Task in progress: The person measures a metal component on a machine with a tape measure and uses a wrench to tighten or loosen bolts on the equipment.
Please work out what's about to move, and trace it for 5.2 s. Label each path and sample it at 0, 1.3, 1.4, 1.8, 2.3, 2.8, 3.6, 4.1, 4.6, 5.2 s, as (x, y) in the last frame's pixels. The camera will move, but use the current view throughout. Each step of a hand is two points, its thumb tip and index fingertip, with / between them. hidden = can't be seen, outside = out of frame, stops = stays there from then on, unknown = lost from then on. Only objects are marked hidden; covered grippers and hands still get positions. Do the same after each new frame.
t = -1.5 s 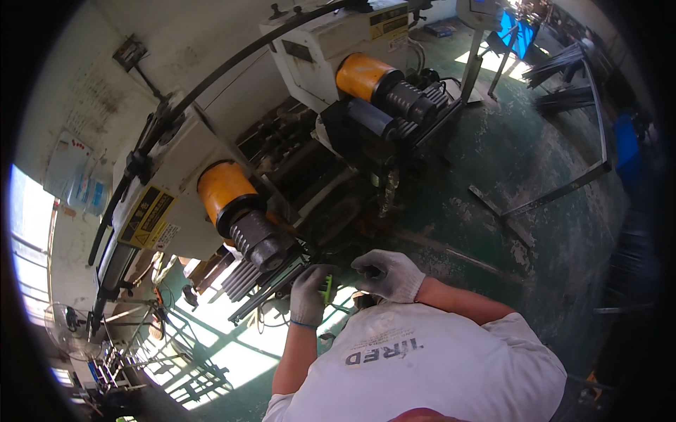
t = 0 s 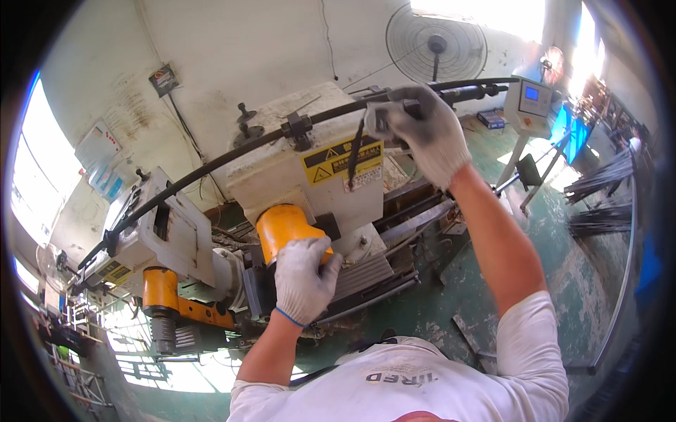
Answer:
green and black tape measure: (378, 121) (310, 114) hidden hidden hidden hidden hidden hidden hidden hidden
L-shaped hex wrench: (304, 105) (278, 43) (326, 46) (538, 131) (545, 163) (516, 159) (493, 182) hidden hidden (506, 182)
left hand: (335, 260)/(327, 245) (308, 256)/(308, 241) (303, 262)/(304, 247) (306, 251)/(303, 244) (491, 210)/(488, 209) (522, 184)/(509, 184) (522, 193)/(511, 194) (522, 188)/(515, 186) (521, 188)/(514, 184) (528, 191)/(516, 187)
right hand: (387, 117)/(388, 104) (285, 49)/(286, 47) (324, 38)/(320, 36) (538, 134)/(534, 133) (546, 163)/(542, 166) (520, 160)/(517, 161) (503, 179)/(498, 183) (503, 182)/(500, 184) stops

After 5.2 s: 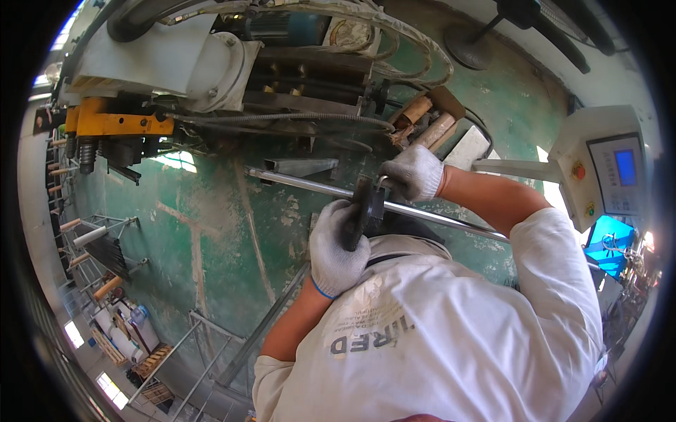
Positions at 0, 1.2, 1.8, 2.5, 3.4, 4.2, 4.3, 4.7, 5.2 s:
green and black tape measure: hidden hidden hidden hidden hidden hidden hidden (110, 14) (153, 150)
L-shaped hex wrench: (383, 178) (410, 181) (466, 178) (499, 201) (464, 182) hidden hidden hidden hidden
black metal stop plate: (364, 210) (436, 228) (506, 250) (516, 249) (510, 266) stops
left hand: (359, 237)/(354, 207) (412, 255)/(411, 225) (479, 261)/(485, 242) (488, 260)/(488, 239) (326, 240)/(323, 231) (169, 195)/(167, 186) (163, 193)/(162, 184) (114, 172)/(115, 158) (119, 184)/(130, 151)
right hand: (387, 182)/(386, 174) (384, 167)/(382, 161) (460, 181)/(459, 174) (515, 213)/(518, 210) (483, 190)/(485, 159) (104, 22)/(98, 18) (103, 32)/(102, 25) (64, 90)/(72, 61) (125, 189)/(130, 163)

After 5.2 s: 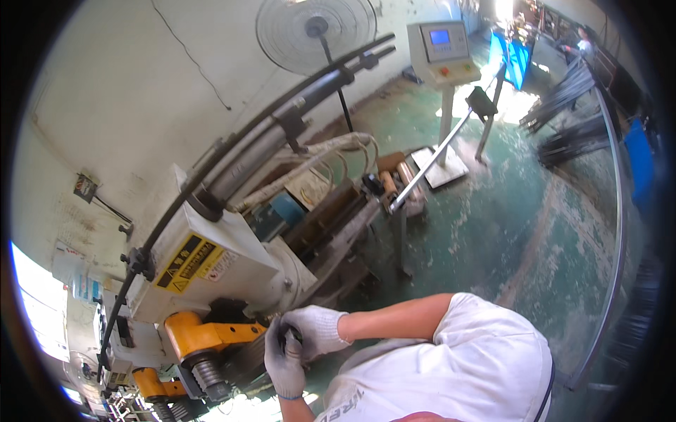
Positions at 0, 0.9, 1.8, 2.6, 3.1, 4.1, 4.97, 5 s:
green and black tape measure: (289, 335) (285, 381) (242, 396) (228, 397) (234, 393) (238, 388) stops
left hand: (298, 336)/(278, 320) (294, 382)/(287, 368) (253, 391)/(254, 388) (236, 388)/(230, 387) (241, 381)/(240, 386) stops
right hand: (300, 356)/(286, 332) (326, 346)/(329, 341) (398, 252)/(391, 262) (438, 163)/(436, 176) (447, 154)/(448, 164) (452, 147)/(454, 164) stops

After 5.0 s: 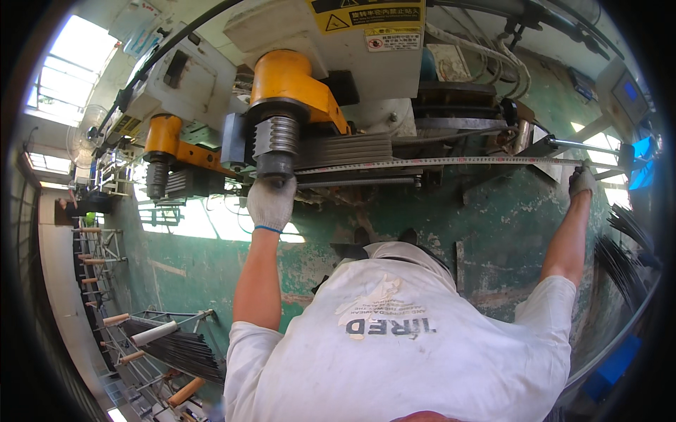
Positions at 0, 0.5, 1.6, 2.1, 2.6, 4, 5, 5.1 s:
green and black tape measure: (271, 181) (268, 183) (271, 183) (283, 178) (275, 182) (358, 141) hidden hidden
left hand: (291, 176)/(284, 182) (289, 178)/(278, 182) (289, 184)/(278, 184) (291, 182)/(280, 182) (280, 177)/(268, 182) (370, 148)/(364, 132) (586, 198)/(583, 192) (597, 189)/(595, 182)
right hand: (588, 156)/(580, 164) (584, 156)/(578, 161) (574, 156)/(567, 157) (579, 163)/(567, 163) (566, 152)/(557, 158) (439, 235)/(438, 238) (590, 247)/(586, 247) (605, 238)/(602, 238)

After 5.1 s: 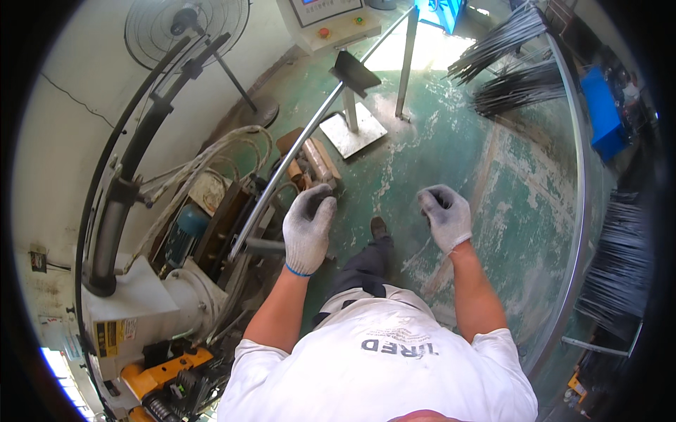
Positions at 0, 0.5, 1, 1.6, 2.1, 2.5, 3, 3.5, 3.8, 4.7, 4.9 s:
L-shaped hex wrench: hidden (348, 59) (337, 101) (335, 108) (334, 108) (333, 109) (336, 106) (332, 109) (333, 110) stops
black metal stop plate: (355, 74) (355, 74) (348, 63) (343, 59) (347, 65) (347, 70) (347, 65) stops
left hand: (330, 200)/(327, 189) (349, 116)/(333, 117) (371, 90)/(347, 108) (356, 79)/(345, 105) (362, 84)/(348, 109) stops
right hand: (422, 194)/(421, 196) (366, 61)/(365, 58) (341, 96)/(343, 98) (342, 106)/(344, 105) (338, 105)/(341, 104) (339, 106)/(341, 101) (339, 106)/(340, 106) (340, 111)/(340, 106) stops

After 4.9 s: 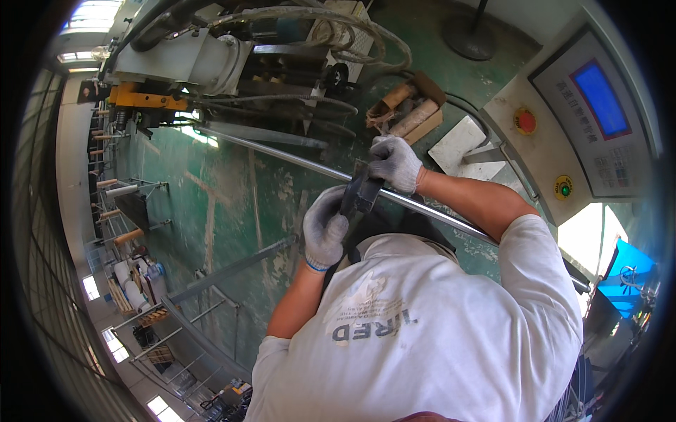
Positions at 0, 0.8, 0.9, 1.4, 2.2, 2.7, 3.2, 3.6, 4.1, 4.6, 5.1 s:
L-shaped hex wrench: (368, 159) (366, 155) (365, 154) (357, 151) (353, 148) (362, 155) (364, 159) (374, 155) (393, 162) (246, 166) (158, 143)
black metal stop plate: (360, 192) (357, 196) (355, 196) (344, 190) (337, 187) (332, 187) (332, 189) (332, 186) (316, 189) stops
left hand: (344, 220)/(349, 193) (339, 223)/(347, 195) (338, 221)/(346, 193) (330, 217)/(338, 190) (324, 211)/(334, 189) (321, 207)/(332, 186) (322, 207)/(332, 187) (326, 200)/(334, 184) (319, 202)/(323, 181) (240, 189)/(246, 186) (184, 176)/(183, 172)
right hand: (371, 172)/(383, 164) (360, 165)/(374, 156) (360, 164)/(375, 157) (354, 161)/(364, 155) (348, 159)/(363, 152) (363, 155)/(367, 152) (364, 155)/(369, 150) (385, 173)/(392, 162) (404, 178)/(414, 161) (252, 174)/(247, 160) (161, 150)/(153, 136)

